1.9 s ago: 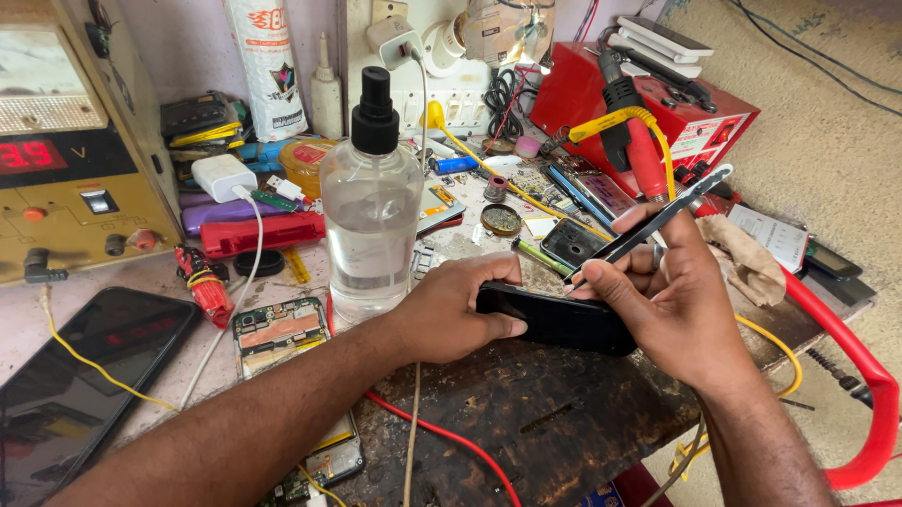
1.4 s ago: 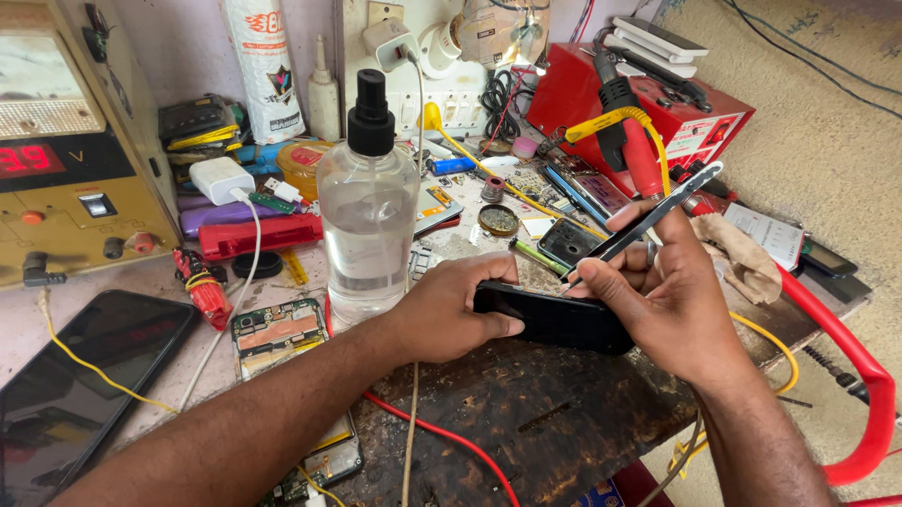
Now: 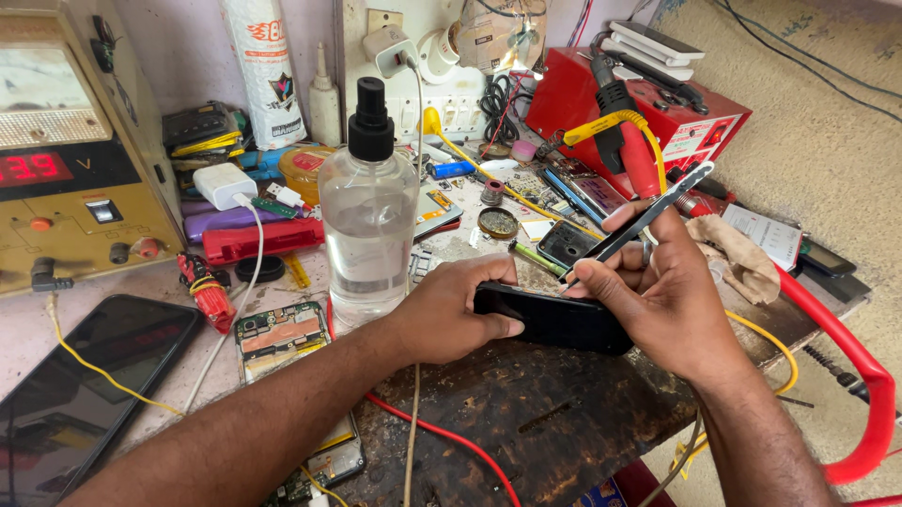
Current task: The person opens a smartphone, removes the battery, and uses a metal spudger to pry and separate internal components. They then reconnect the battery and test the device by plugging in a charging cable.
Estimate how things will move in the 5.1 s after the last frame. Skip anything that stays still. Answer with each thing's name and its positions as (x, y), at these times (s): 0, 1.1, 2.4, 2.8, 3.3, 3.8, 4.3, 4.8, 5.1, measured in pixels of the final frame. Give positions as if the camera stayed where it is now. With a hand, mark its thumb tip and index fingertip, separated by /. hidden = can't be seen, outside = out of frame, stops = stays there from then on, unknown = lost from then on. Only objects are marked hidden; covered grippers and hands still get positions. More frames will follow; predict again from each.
dark metal tweezers: (638, 221) (639, 223) (639, 223) (640, 223) (638, 224) (639, 223) (642, 227) (781, 231) (754, 292)
right hand: (586, 272)/(611, 226) (587, 274)/(610, 228) (586, 275)/(610, 230) (585, 276)/(610, 231) (586, 275)/(610, 230) (586, 276)/(610, 232) (586, 276)/(611, 230) (730, 242)/(712, 237) (725, 297)/(701, 300)

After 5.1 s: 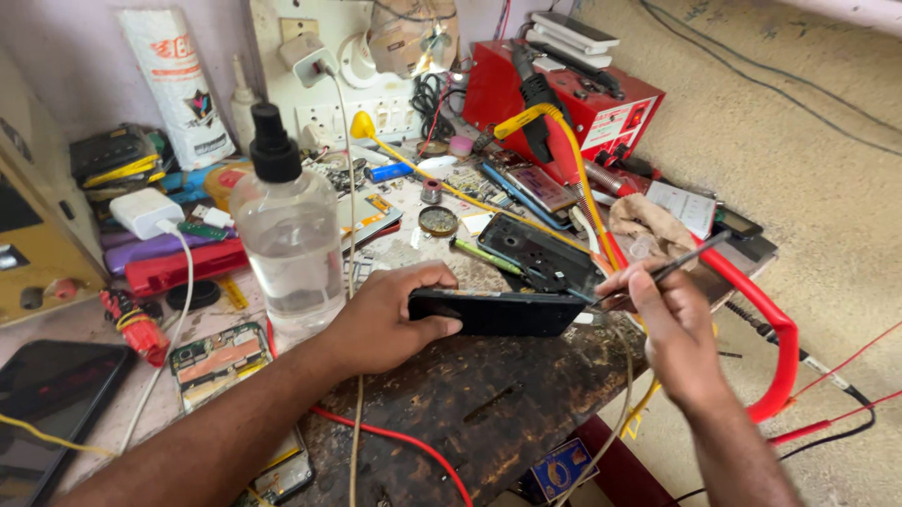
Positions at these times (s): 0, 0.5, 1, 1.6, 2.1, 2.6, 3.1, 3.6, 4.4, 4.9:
black smartphone: (498, 313) (499, 316) (496, 317) (489, 320) (487, 318) (490, 327) (489, 332) (486, 330) (491, 314) (492, 316)
dark metal tweezers: (665, 268) (615, 326) (608, 325) (610, 330) (606, 334) (604, 338) (597, 346) (593, 346) (593, 331) (595, 332)
right hand: (641, 276)/(623, 280) (601, 323)/(598, 306) (578, 335)/(572, 331) (583, 337)/(578, 323) (580, 345)/(575, 334) (578, 351)/(582, 338) (582, 357)/(587, 349) (578, 361)/(577, 349) (556, 346)/(555, 323) (557, 342)/(539, 320)

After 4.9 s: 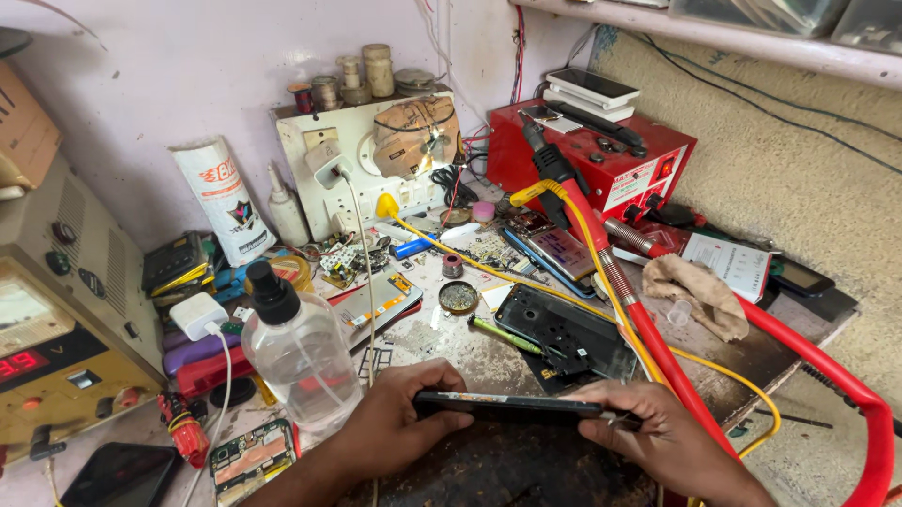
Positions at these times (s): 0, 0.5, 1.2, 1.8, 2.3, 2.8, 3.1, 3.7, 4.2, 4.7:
dark metal tweezers: (622, 418) (621, 404) (623, 406) (616, 404) (616, 398) (616, 394) stops
right hand: (580, 430)/(561, 405) (582, 419)/(574, 410) (583, 419)/(579, 411) (575, 423)/(587, 415) (574, 423)/(601, 422) stops

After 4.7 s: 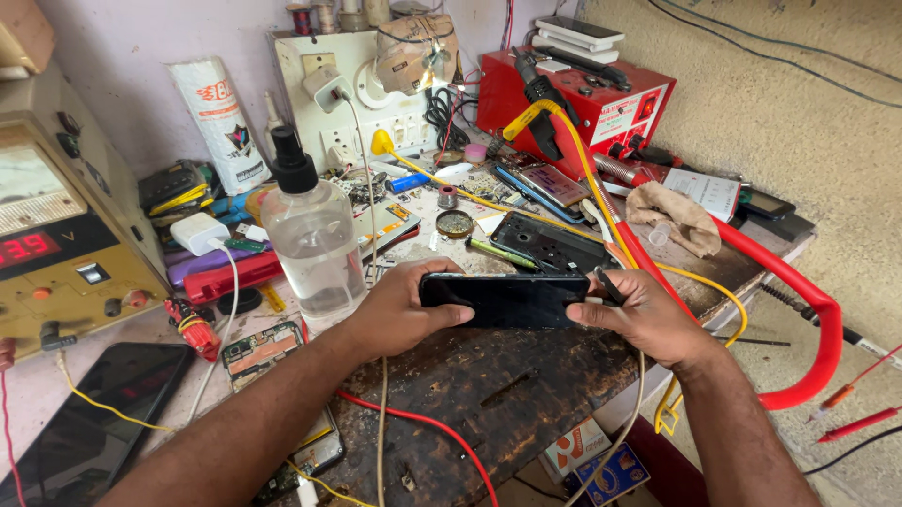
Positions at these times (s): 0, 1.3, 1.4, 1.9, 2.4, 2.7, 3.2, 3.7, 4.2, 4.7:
black smartphone: (505, 301) (501, 294) (498, 295) (477, 296) (473, 295) (473, 295) (475, 296) (480, 295) (506, 296) (499, 298)
dark metal tweezers: (609, 286) (527, 190) (458, 177) (335, 93) (335, 78) (336, 83) (329, 93) (333, 94) (391, 143) (624, 200)
right hand: (572, 315)/(590, 309) (510, 199)/(505, 192) (452, 188)/(454, 176) (335, 108)/(346, 77) (344, 93)/(347, 88) (346, 97)/(349, 90) (336, 105)/(343, 78) (340, 105)/(341, 77) (390, 155)/(388, 131) (585, 214)/(576, 230)

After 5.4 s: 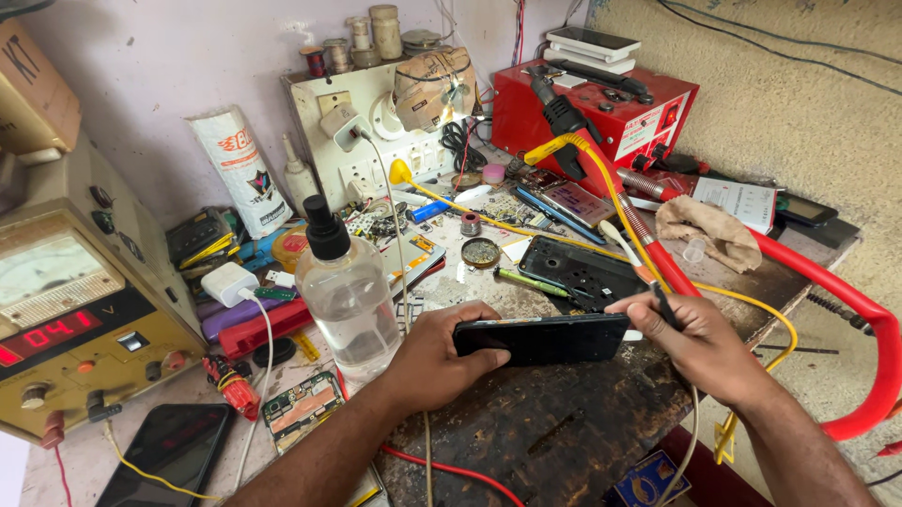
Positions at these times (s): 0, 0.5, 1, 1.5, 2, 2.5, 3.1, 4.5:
dark metal tweezers: (664, 306) (662, 319) (662, 315) (650, 307) (652, 307) (668, 321) (651, 327) (660, 345)
off-white charging cable: (695, 401) (697, 408) (701, 410) (705, 409) (715, 411) (733, 421) (743, 434) (692, 404)
left hand: (502, 360)/(498, 338) (503, 361)/(499, 340) (503, 359)/(497, 339) (501, 356)/(494, 332) (502, 358)/(496, 337) (502, 357)/(494, 336) (504, 356)/(496, 339) (486, 374)/(504, 331)
right hand: (633, 315)/(617, 320) (632, 334)/(621, 338) (631, 337)/(638, 355) (628, 333)/(631, 350) (635, 334)/(632, 345) (648, 349)/(639, 331) (632, 346)/(627, 334) (649, 377)/(627, 331)

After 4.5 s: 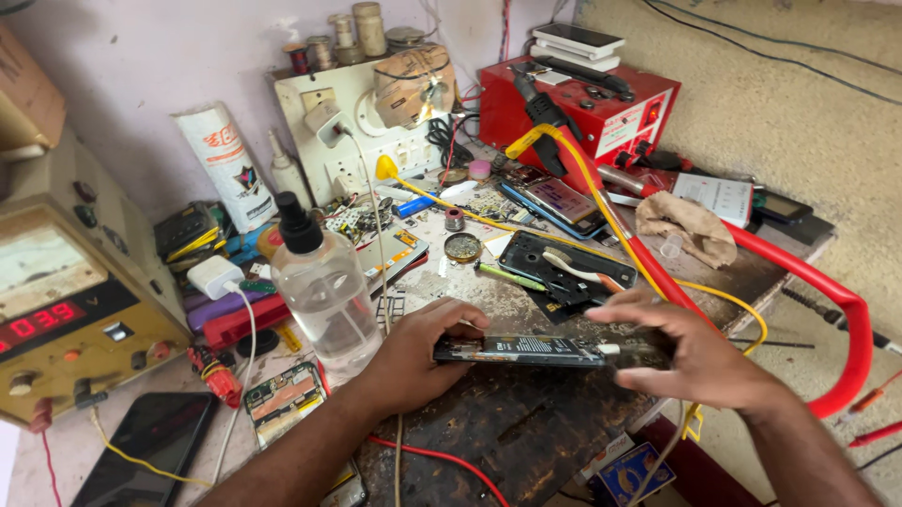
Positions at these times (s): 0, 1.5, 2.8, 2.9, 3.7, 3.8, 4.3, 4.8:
dark metal tweezers: (634, 338) (456, 299) (472, 291) (481, 290) (487, 288) stops
left hand: (464, 367)/(482, 324) (454, 372)/(465, 332) stops
right hand: (624, 369)/(603, 325) (477, 341)/(484, 322) (482, 330)/(482, 328) (485, 327)/(484, 331) (487, 320)/(484, 331) stops

